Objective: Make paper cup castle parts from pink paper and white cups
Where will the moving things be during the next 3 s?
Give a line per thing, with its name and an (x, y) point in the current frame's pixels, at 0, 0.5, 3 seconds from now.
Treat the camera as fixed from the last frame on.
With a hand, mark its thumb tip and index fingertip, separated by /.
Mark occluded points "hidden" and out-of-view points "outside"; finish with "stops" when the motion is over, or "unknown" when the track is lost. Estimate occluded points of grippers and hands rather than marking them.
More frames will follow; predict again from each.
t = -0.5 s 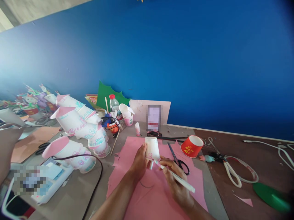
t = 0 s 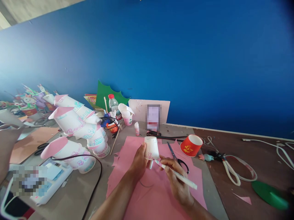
white marker with pink tip: (175, 174) (177, 173) (179, 169)
right hand: (166, 166)/(161, 165) (168, 164)/(163, 165) (170, 162)/(165, 160)

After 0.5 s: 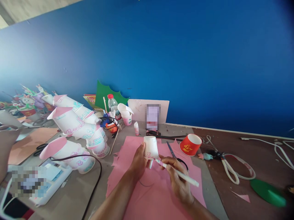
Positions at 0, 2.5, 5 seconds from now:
white marker with pink tip: (176, 172) (178, 168) (180, 167)

